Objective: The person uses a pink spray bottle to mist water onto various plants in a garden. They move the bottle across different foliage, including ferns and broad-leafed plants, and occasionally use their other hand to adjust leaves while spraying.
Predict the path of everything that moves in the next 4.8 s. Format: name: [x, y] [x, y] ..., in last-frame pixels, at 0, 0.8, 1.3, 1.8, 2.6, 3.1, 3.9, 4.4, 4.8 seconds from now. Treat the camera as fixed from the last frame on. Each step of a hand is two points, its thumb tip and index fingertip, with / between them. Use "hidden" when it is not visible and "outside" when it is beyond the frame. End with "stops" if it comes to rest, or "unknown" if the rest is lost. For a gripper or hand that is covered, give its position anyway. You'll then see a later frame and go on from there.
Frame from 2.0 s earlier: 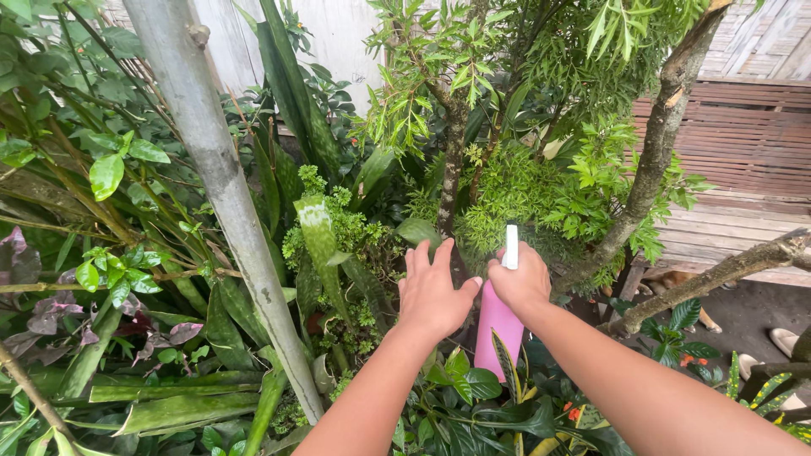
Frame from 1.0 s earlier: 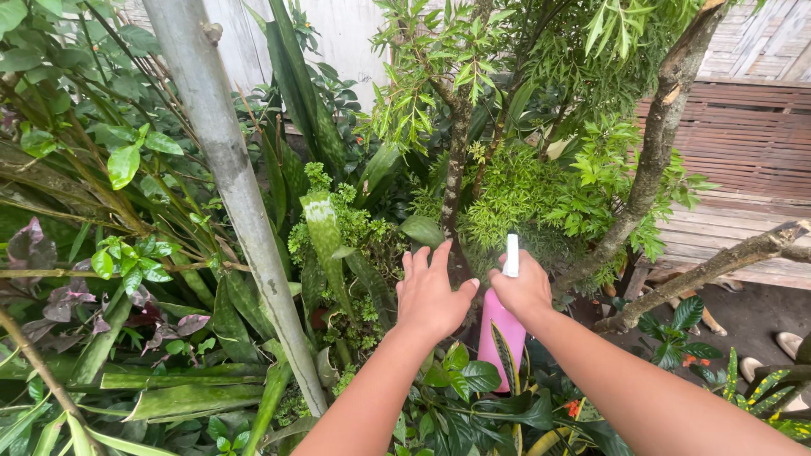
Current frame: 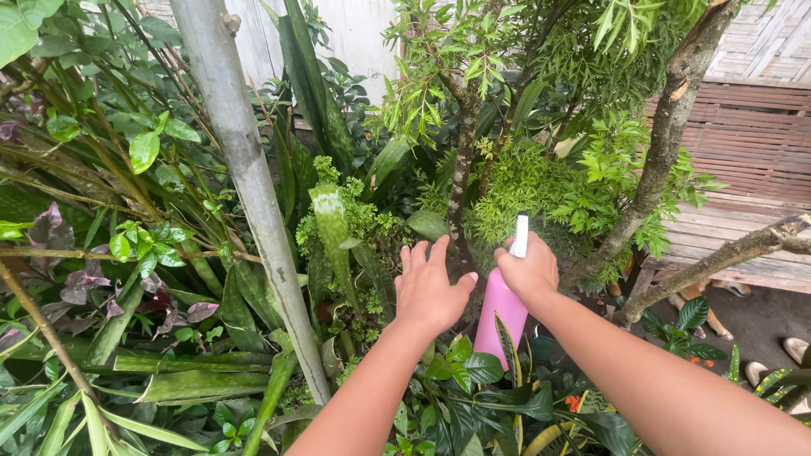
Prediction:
pink spray bottle: [504, 307] [509, 309] [490, 294] [500, 301] [505, 332] [501, 325] [505, 329] [511, 312] [503, 287]
left hand: [473, 280]/[440, 237] [475, 283]/[441, 241] [465, 280]/[431, 239] [467, 281]/[433, 240] [472, 298]/[439, 255] [469, 292]/[436, 250] [468, 297]/[435, 254] [475, 290]/[441, 246] [473, 284]/[439, 240]
right hand: [501, 252]/[512, 248] [500, 256]/[508, 250] [481, 246]/[492, 234] [492, 245]/[505, 239] [494, 283]/[505, 276] [488, 283]/[495, 275] [489, 291]/[502, 281] [494, 264]/[503, 257] [494, 234]/[500, 230]

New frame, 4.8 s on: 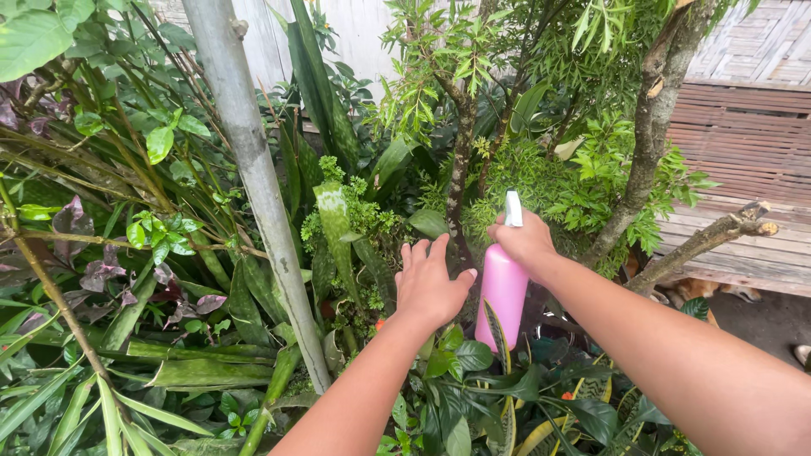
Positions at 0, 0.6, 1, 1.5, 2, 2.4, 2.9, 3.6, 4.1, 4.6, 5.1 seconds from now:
pink spray bottle: [503, 281] [502, 260] [503, 269] [508, 286] [512, 296] [511, 293] [496, 281] [460, 249] [444, 227] [430, 239] [434, 249]
left hand: [472, 276]/[440, 235] [478, 271]/[446, 229] [473, 272]/[444, 230] [470, 274]/[439, 234] [471, 281]/[437, 240] [471, 284]/[438, 243] [480, 280]/[440, 235] [475, 229]/[455, 214] [457, 192]/[443, 176] [443, 184]/[411, 154] [443, 195]/[419, 172]
right hand: [494, 230]/[500, 226] [492, 208]/[497, 206] [513, 213]/[518, 220] [515, 230]/[521, 237] [520, 242]/[526, 246] [508, 232]/[513, 237] [476, 235]/[492, 224] [424, 200]/[435, 179] [433, 269]/[423, 223] [418, 282]/[412, 232] [423, 298]/[417, 242]

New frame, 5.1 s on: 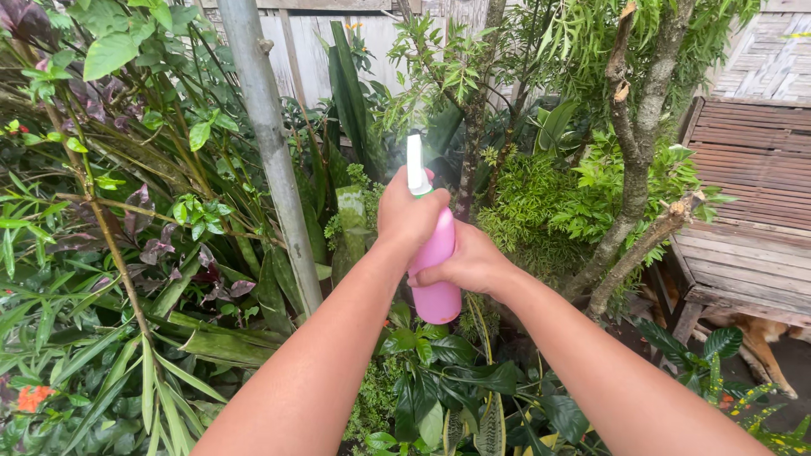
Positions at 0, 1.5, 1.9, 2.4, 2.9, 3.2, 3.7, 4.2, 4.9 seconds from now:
pink spray bottle: [432, 243] [420, 284] [384, 308] [365, 402] outside outside outside outside outside
left hand: [443, 196]/[425, 176] [439, 227]/[425, 193] [394, 249]/[378, 214] [383, 335]/[366, 291] [403, 428]/[393, 398] [412, 446]/[399, 418] outside/[395, 432] outside/[400, 438] outside/[418, 447]
right hand: [417, 284]/[419, 237] [455, 242]/[463, 224] [439, 261]/[450, 238] [450, 310]/[442, 278] [469, 364]/[462, 327] [471, 367]/[467, 332] [473, 383]/[470, 343] [468, 395]/[482, 342] [482, 424]/[495, 372]

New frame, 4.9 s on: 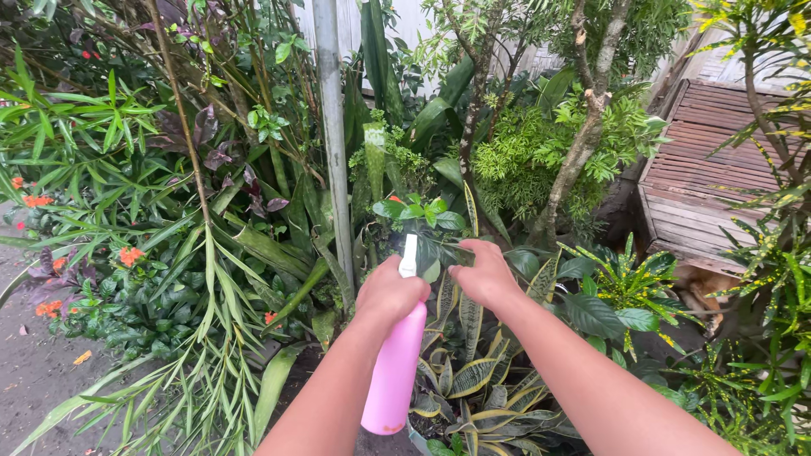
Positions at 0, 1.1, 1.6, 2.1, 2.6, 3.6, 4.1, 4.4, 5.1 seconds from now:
pink spray bottle: [397, 347] [436, 344] [425, 333] [433, 329] [435, 330] [442, 338] [420, 326] [417, 327] [438, 340]
left hand: [421, 293]/[408, 271] [448, 289]/[436, 281] [435, 278]/[419, 266] [434, 273]/[414, 266] [435, 273]/[418, 269] [448, 283]/[429, 275] [420, 269]/[401, 263] [420, 273]/[402, 266] [446, 285]/[431, 273]
right hand: [453, 270]/[465, 244] [480, 265]/[494, 231] [469, 269]/[484, 227] [468, 269]/[485, 229] [473, 271]/[487, 234] [485, 278]/[500, 242] [478, 282]/[490, 244] [476, 282]/[487, 243] [489, 285]/[502, 248]

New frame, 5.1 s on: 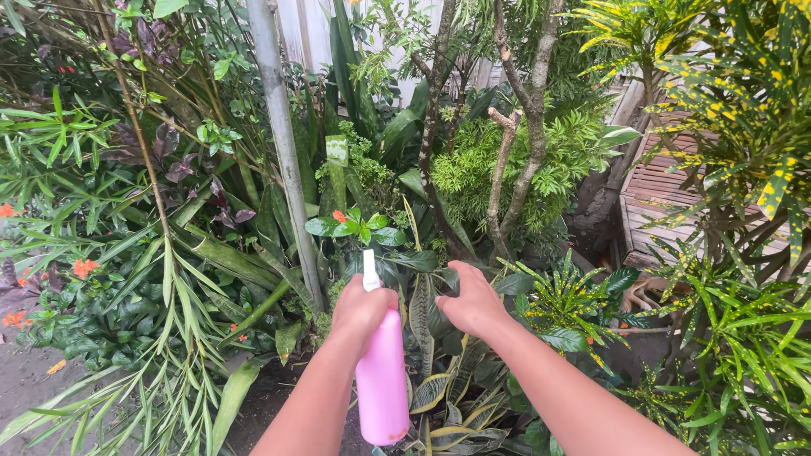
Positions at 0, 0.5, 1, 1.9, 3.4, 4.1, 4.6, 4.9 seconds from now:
pink spray bottle: [380, 357] [372, 369] [367, 380] [364, 387] [375, 395] [399, 367] [416, 371] [411, 374]
left hand: [390, 301]/[378, 288] [381, 313]/[375, 306] [378, 325]/[371, 317] [374, 330]/[362, 321] [384, 338]/[378, 329] [417, 312]/[416, 310] [440, 318]/[442, 315] [436, 318]/[436, 316]
right hand: [439, 300]/[456, 261] [438, 304]/[450, 264] [435, 303]/[447, 265] [439, 310]/[451, 275] [440, 313]/[451, 281] [450, 310]/[463, 278] [455, 310]/[469, 278] [456, 309]/[471, 277]

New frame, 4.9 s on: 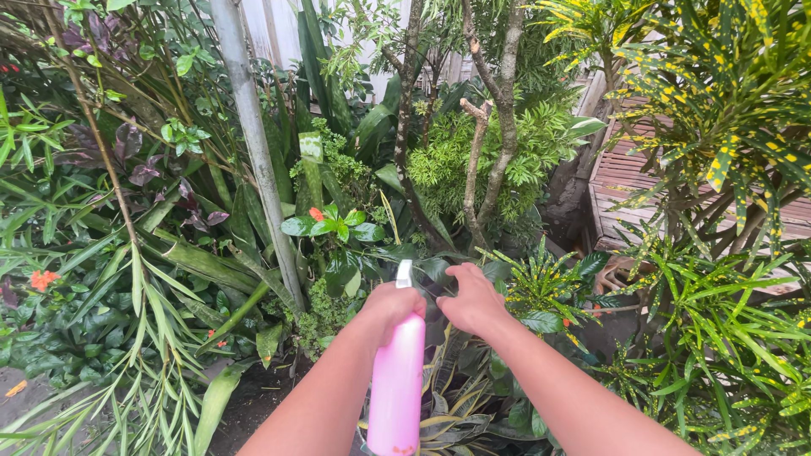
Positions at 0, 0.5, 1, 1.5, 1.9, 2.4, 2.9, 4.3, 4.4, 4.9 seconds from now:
pink spray bottle: [398, 367] [372, 379] [354, 381] [336, 388] [346, 375] [351, 369] [359, 343] [344, 331] [345, 330] [356, 336]
left hand: [420, 311]/[420, 309] [394, 323]/[391, 322] [368, 324]/[367, 322] [340, 334]/[343, 333] [357, 321]/[355, 316] [362, 316]/[360, 310] [365, 290]/[352, 281] [344, 279]/[327, 272] [345, 277]/[332, 272] [360, 283]/[352, 277]
right hand: [440, 301]/[453, 269] [430, 303]/[442, 273] [430, 303]/[439, 273] [426, 305]/[435, 273] [428, 306]/[437, 275] [436, 303]/[446, 273] stops

